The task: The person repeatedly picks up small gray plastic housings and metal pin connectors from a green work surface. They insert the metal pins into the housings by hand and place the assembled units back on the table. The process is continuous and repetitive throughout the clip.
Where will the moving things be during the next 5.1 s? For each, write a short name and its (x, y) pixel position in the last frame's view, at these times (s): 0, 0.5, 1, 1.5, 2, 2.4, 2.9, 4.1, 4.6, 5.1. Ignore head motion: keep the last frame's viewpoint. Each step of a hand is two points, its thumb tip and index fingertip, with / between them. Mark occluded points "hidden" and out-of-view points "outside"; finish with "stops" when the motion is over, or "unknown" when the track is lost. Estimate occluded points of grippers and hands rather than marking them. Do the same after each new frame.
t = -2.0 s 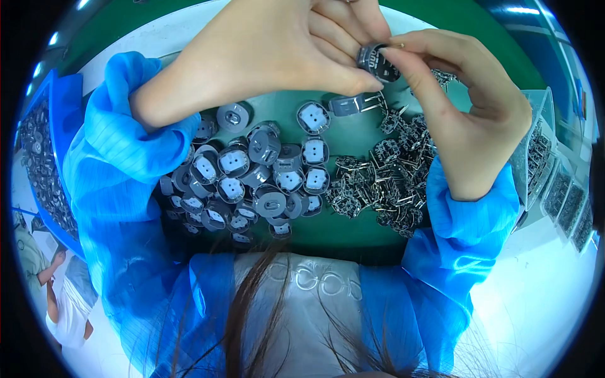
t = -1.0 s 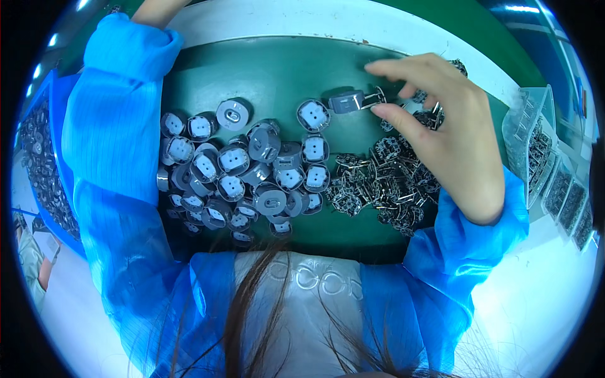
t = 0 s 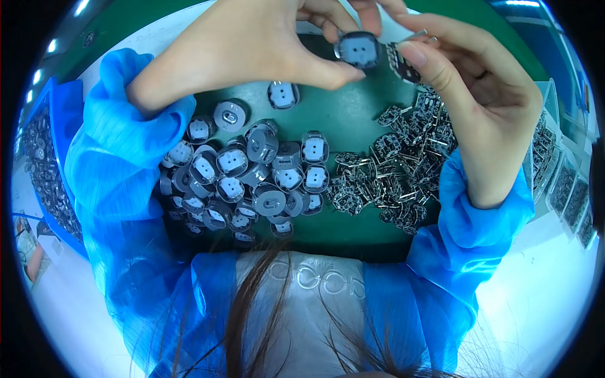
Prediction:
gray plastic housing: (357, 50) (369, 59) (374, 56) (375, 42) (386, 48) (385, 48) hidden hidden hidden hidden
metal pin connector: (405, 62) (381, 63) (385, 61) (383, 49) (393, 54) (393, 54) hidden hidden hidden hidden
gray plastic housing: (283, 94) (283, 94) (283, 94) (283, 94) (283, 94) (283, 94) (283, 94) (342, 48) (376, 56) (388, 44)
metal pin connector: hidden hidden hidden hidden hidden hidden (462, 62) (365, 66) (387, 61) (396, 53)
left hand: (355, 74)/(382, 35) (358, 90)/(378, 51) (355, 87)/(372, 52) (349, 68)/(366, 32) (376, 74)/(398, 25) (354, 74)/(381, 31) outside (340, 90)/(364, 45) (358, 89)/(373, 43) (382, 76)/(402, 44)
right hand: (410, 60)/(405, 33) (387, 55)/(394, 40) (403, 52)/(410, 36) (370, 62)/(371, 29) (390, 50)/(372, 11) (382, 55)/(364, 9) (462, 52)/(466, 39) (399, 67)/(408, 33) (409, 56)/(411, 34) (393, 53)/(401, 22)

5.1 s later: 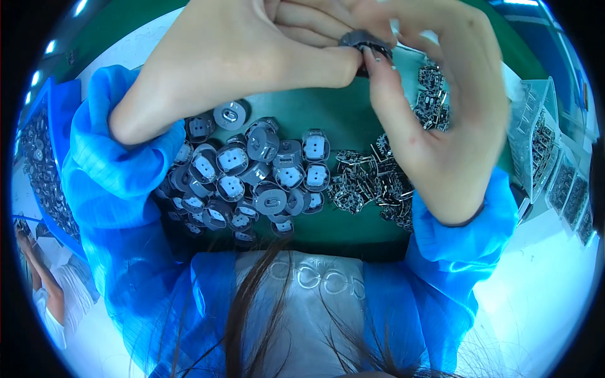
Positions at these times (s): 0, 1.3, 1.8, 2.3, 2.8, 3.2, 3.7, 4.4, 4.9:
metal pin connector: hidden (381, 85) (381, 38) (360, 92) (321, 131) (339, 136) stops
metal pin connector: hidden (424, 71) (412, 57) (386, 88) (313, 14) stops
gray plastic housing: hidden hidden hidden hidden hidden hidden (269, 59) (318, 75) (318, 81)
metal pin connector: hidden hidden hidden hidden outside (353, 14) (341, 47) (340, 87) (328, 84)
left hand: (361, 80)/(382, 46) (369, 100)/(363, 77) (378, 83)/(377, 33) (366, 98)/(346, 84) (301, 154)/(317, 126) (292, 147)/(299, 135) (275, 67)/(280, 34) (301, 109)/(315, 54) (305, 118)/(302, 65)
right hand: (373, 56)/(376, 23) (402, 84)/(414, 77) (396, 68)/(410, 15) (390, 95)/(401, 86) (410, 95)/(406, 73) outside (335, 60)/(342, 37) (342, 91)/(323, 56) (329, 76)/(329, 55)

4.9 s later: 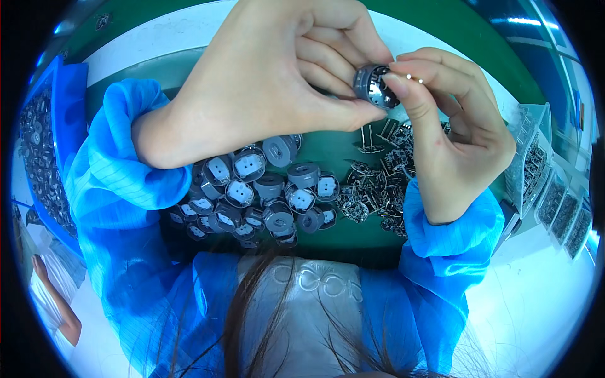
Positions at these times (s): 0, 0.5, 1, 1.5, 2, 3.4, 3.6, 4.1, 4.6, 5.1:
metal pin connector: (366, 24) (366, 24) (366, 24) (380, 43) (392, 62) (383, 87) (379, 88) (376, 90) (383, 64) hidden
gray plastic housing: (372, 84) (373, 84) (360, 86) (368, 16) hidden hidden hidden hidden hidden hidden
metal pin connector: (383, 89) (384, 91) (366, 89) (373, 18) hidden hidden hidden hidden hidden hidden
gray plastic housing: (256, 112) (256, 112) (256, 112) (256, 112) (256, 112) (370, 76) (367, 80) (367, 83) (373, 51) hidden
metal pin connector: (426, 78) (426, 78) (426, 78) (426, 78) (426, 78) hidden hidden hidden hidden (416, 65)
left hand: (356, 115)/(359, 68) (346, 116)/(357, 68) (331, 89)/(350, 59) (329, 10)/outside (245, 82)/(286, 62) (354, 107)/(365, 66) (345, 112)/(358, 68) (347, 109)/(359, 72) (342, 45)/(359, 14) (299, 58)/(328, 25)
right hand: (388, 83)/(394, 65) (389, 84)/(394, 65) (377, 80)/(372, 55) (375, 33)/(374, 4) (379, 61)/(374, 42) (405, 77)/(410, 55) (392, 81)/(400, 62) (388, 77)/(388, 59) (400, 67)/(403, 23) (422, 82)/(427, 69)

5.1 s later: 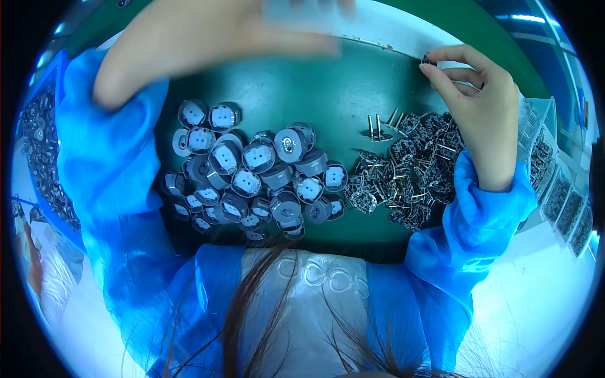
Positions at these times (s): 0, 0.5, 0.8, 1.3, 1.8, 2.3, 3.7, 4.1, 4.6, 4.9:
metal pin connector: (376, 134) (376, 134) (376, 134) (376, 134) (376, 134) (376, 134) (386, 88) (396, 92) (404, 96) (402, 97)
gray plastic housing: (289, 144) (329, 90) (365, 47) (389, 75) (383, 71) (391, 15) hidden hidden hidden hidden
metal pin connector: (429, 62) (409, 72) (412, 82) (404, 92) (394, 77) hidden hidden hidden hidden hidden
gray plastic housing: hidden hidden (363, 77) (363, 77) (363, 77) (363, 77) (378, 80) (388, 86) (395, 90) (393, 91)
left hand: (320, 49)/(348, 20) (302, 100)/(336, 84) (343, 76)/(387, 50) (381, 104)/(408, 59) (364, 100)/(387, 67) (362, 5)/outside (358, 106)/(372, 71) (362, 114)/(381, 75) (363, 117)/(378, 74) (357, 115)/(372, 70)
right hand: (435, 79)/(440, 67) (421, 78)/(419, 64) (421, 77)/(428, 62) (416, 85)/(425, 65) (414, 66)/(416, 32) (400, 87)/(412, 64) (398, 82)/(404, 67) (414, 86)/(414, 74) (420, 95)/(427, 80) (419, 87)/(421, 72)

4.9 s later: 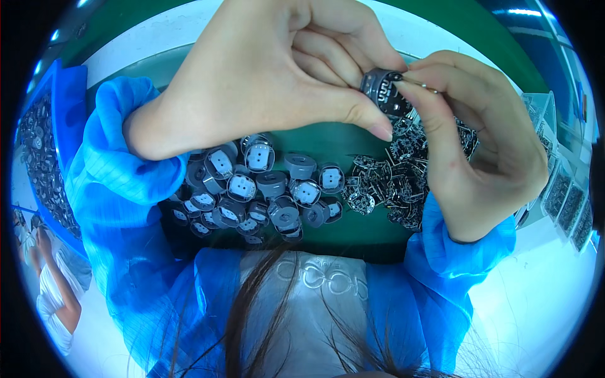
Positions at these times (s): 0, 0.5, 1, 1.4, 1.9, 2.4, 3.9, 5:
metal pin connector: (391, 95) (421, 85) (401, 93) (392, 78) hidden hidden hidden hidden
gray plastic housing: (380, 89) (399, 81) (389, 85) (384, 73) hidden hidden hidden hidden
gray plastic housing: hidden hidden (298, 163) (298, 163) (298, 163) (302, 166) (357, 65) hidden
metal pin connector: hidden hidden hidden (379, 102) (379, 102) (370, 97) (365, 72) hidden
gray plastic housing: (306, 192) (306, 192) (306, 192) (306, 192) (306, 192) (307, 189) (317, 166) (317, 166)
gray plastic housing: (331, 179) (331, 179) (331, 179) (331, 179) (331, 179) (334, 169) (347, 155) (347, 155)
left hand: (344, 116)/(357, 66) (365, 117)/(387, 62) (356, 111)/(378, 64) (371, 90)/(386, 51) outside (282, 180)/(310, 176) (345, 95)/(376, 66) (310, 176)/(341, 140)
right hand: (409, 81)/(410, 65) (453, 78)/(453, 61) (416, 88)/(432, 67) (398, 75)/(399, 18) (382, 81)/(392, 52) (377, 89)/(381, 79) (380, 64)/(377, 45) (392, 126)/(411, 110)

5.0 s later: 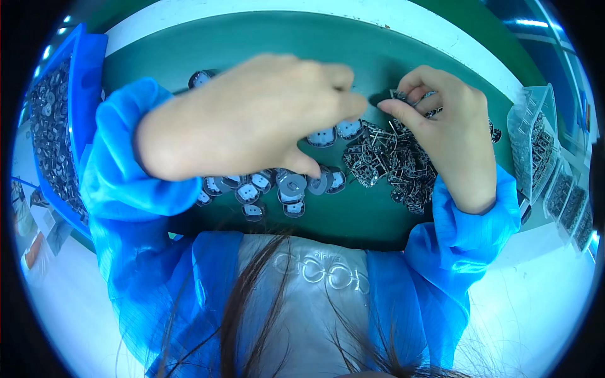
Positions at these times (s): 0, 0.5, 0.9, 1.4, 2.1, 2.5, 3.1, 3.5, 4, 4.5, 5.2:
gray plastic housing: (320, 135) (322, 80) (358, 74) (359, 60) (360, 75) (355, 75) (359, 75) (360, 55) hidden hidden hidden
metal pin connector: (399, 98) (398, 70) (385, 81) (403, 83) (372, 78) (365, 80) (369, 79) (368, 61) hidden hidden hidden
gray plastic housing: (349, 128) (349, 128) (349, 128) (349, 128) (349, 128) (349, 128) (349, 128) (349, 128) (349, 128) (349, 128) (363, 70)
metal pin connector: hidden (384, 105) (384, 105) (384, 105) (384, 105) (384, 105) (384, 105) (384, 105) (384, 105) (380, 103) (372, 75)
left hand: (308, 147)/(338, 112) (305, 96)/(329, 58) (345, 106)/(360, 67) (362, 100)/(374, 52) (365, 119)/(356, 69) (343, 106)/(337, 62) (344, 105)/(343, 60) (346, 86)/(355, 53) outside (330, 116)/(365, 71) (354, 91)/(360, 62)
right hand: (389, 106)/(407, 91) (387, 80)/(393, 74) (400, 78)/(397, 48) (382, 74)/(378, 44) (384, 68)/(388, 49) (384, 71)/(384, 55) (379, 69)/(384, 51) (371, 59)/(361, 18) (393, 92)/(402, 66) (384, 101)/(389, 88) (384, 64)/(391, 51)

